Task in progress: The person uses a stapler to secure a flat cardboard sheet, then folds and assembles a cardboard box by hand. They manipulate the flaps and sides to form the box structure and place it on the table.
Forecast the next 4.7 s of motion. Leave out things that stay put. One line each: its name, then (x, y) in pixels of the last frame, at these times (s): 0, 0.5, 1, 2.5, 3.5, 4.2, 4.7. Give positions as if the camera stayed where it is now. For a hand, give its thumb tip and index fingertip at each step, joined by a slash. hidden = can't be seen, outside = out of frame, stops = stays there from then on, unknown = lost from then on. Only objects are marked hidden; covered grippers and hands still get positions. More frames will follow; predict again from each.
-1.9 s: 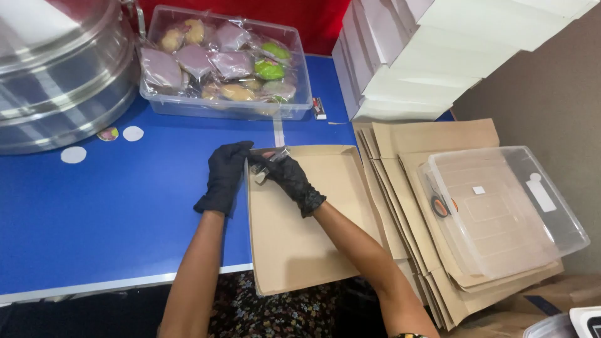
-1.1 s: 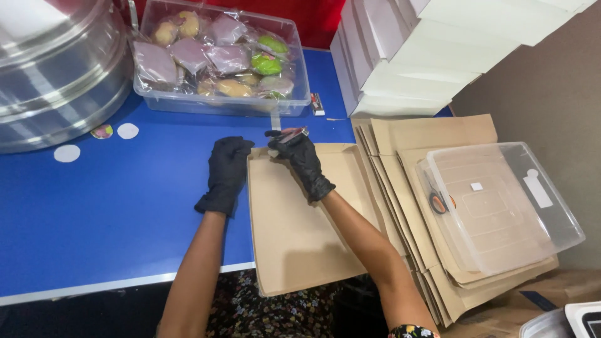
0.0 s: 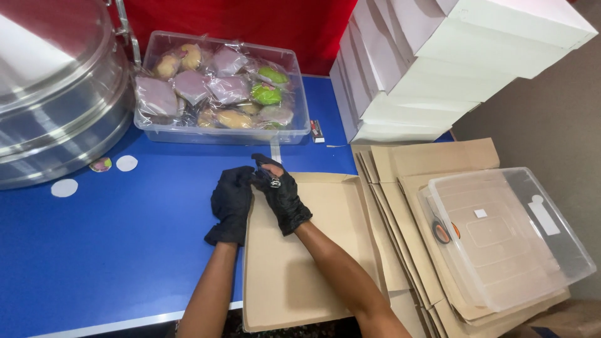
shallow cardboard box lid: (310, 252) (309, 242) (303, 247) (313, 249) (307, 259) (310, 265) (305, 255)
left hand: (246, 170)/(248, 168) (240, 170)/(243, 168) (240, 177)/(243, 175) (245, 182)/(245, 180) (265, 197)/(255, 183) (262, 192)/(257, 182) (266, 193)/(262, 173)
right hand: (251, 178)/(260, 163) (258, 176)/(253, 163) (252, 177)/(270, 165) (242, 190)/(250, 180) (245, 193)/(251, 179) (253, 188)/(253, 178) (253, 185)/(257, 174)

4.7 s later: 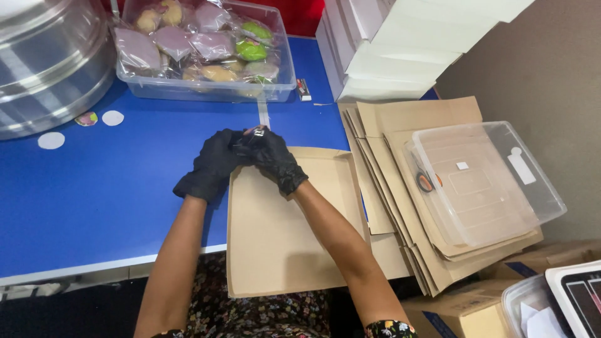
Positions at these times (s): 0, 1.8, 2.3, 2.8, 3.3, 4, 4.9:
small metal stapler: (256, 132) (442, 151) hidden hidden hidden hidden hidden
shallow cardboard box lid: (295, 222) (101, 228) (88, 211) stops
brown and white cardboard box blank: (417, 116) (417, 116) (429, 122) (424, 124) (421, 139) (388, 195) (296, 216)
clear plastic container lid: (485, 183) (485, 183) (506, 190) (502, 189) (503, 187) (515, 204) (503, 201)
left hand: (252, 153)/(247, 135) (176, 161)/(173, 137) (417, 195)/(408, 190) (416, 184)/(411, 187) (425, 169)/(411, 165) (350, 159)/(347, 149) (245, 184)/(226, 181)
right hand: (238, 145)/(242, 135) (416, 166)/(436, 151) (426, 157)/(437, 151) (426, 156)/(436, 151) (442, 152)/(451, 149) (456, 157)/(465, 159) (388, 155)/(403, 157)

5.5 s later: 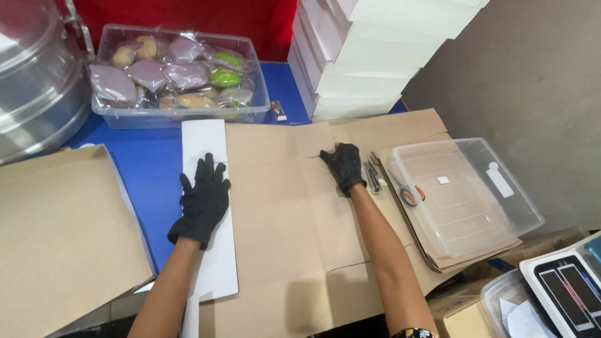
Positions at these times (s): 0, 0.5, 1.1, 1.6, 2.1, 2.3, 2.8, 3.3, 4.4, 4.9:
brown and white cardboard box blank: (282, 225) (270, 234) (277, 235) (276, 236) (278, 237) (276, 244) (278, 245) (278, 241) (275, 238) (271, 235)
left hand: (226, 182)/(221, 166) (219, 175)/(212, 170) (219, 162)/(217, 148) (229, 168)/(246, 153) (251, 172)/(262, 163) (266, 167)/(262, 165) (269, 166)/(266, 167) (267, 172)/(259, 150) (209, 168)/(187, 156) (207, 169)/(188, 157)
right hand: (318, 150)/(331, 150) (270, 163)/(272, 149) (264, 165)/(262, 153) (266, 164)/(262, 159) (288, 157)/(292, 147) (274, 167)/(281, 153) (262, 166)/(291, 133) (275, 174)/(291, 144) (272, 161)/(287, 147) (274, 163)/(287, 151)

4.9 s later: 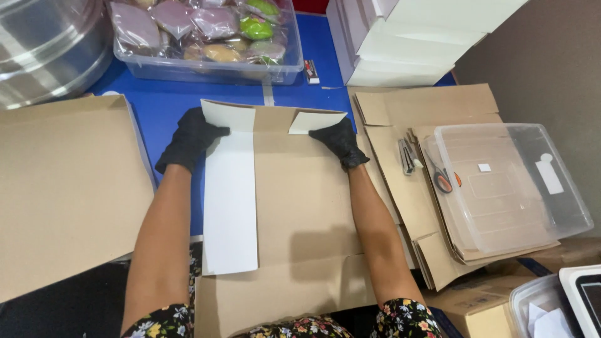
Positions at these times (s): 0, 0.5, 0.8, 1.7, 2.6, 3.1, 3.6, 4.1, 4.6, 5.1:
brown and white cardboard box blank: (293, 207) (289, 200) (290, 206) (293, 199) (293, 199) (277, 200) (281, 208) (279, 211) (283, 210) (286, 205)
left hand: (233, 131)/(213, 115) (233, 124)/(212, 107) (237, 128)/(225, 118) (234, 120)/(219, 107) (230, 120)/(213, 104) (233, 120)/(210, 104) (228, 129)/(226, 117) (231, 127)/(227, 116) (241, 135)/(228, 117) (224, 130)/(245, 115)
right hand: (305, 132)/(320, 120) (303, 126)/(343, 86) (303, 121)/(369, 97) (348, 149)/(365, 150) (351, 145)/(366, 116) (293, 152)/(305, 137) (328, 125)/(333, 120) (317, 132)/(321, 115) (320, 131)/(326, 130) (327, 121)/(323, 121)

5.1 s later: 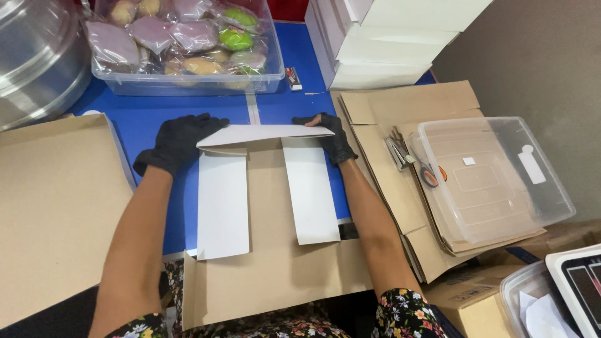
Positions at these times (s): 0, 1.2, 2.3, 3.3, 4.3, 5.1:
left hand: (203, 137)/(224, 121) (228, 114)/(195, 91) (299, 105)/(301, 102) (310, 129)/(304, 126) (308, 164)/(306, 136) (256, 148)/(261, 128)
right hand: (303, 122)/(300, 122) (290, 141)/(287, 134) (282, 145)/(279, 133) (302, 129)/(308, 129) (284, 131)/(275, 112) (259, 128)/(264, 104)

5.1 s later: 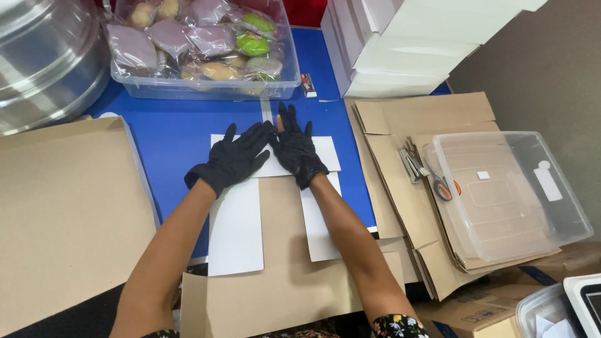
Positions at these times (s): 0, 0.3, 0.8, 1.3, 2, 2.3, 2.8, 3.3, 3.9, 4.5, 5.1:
brown and white cardboard box blank: (282, 223) (281, 225) (282, 232) (281, 234) (280, 224) (274, 226) (274, 226) (277, 225) (280, 233) (271, 232) (269, 236)
left hand: (267, 156)/(272, 135) (262, 154)/(269, 131) (256, 150)/(261, 124) (260, 139)/(247, 115) (250, 132)/(246, 106) (266, 138)/(262, 114) (251, 138)/(245, 119) (260, 140)/(255, 132) (249, 130)/(240, 150) (229, 133)/(236, 123) (238, 135)/(238, 136)
right hand: (271, 135)/(276, 111) (280, 137)/(291, 112) (303, 137)/(313, 116) (282, 129)/(295, 109) (290, 120)/(307, 104) (274, 129)/(288, 109) (307, 135)/(309, 122) (293, 133)/(299, 129) (267, 126)/(275, 133) (311, 131)/(286, 116) (274, 134)/(274, 119)

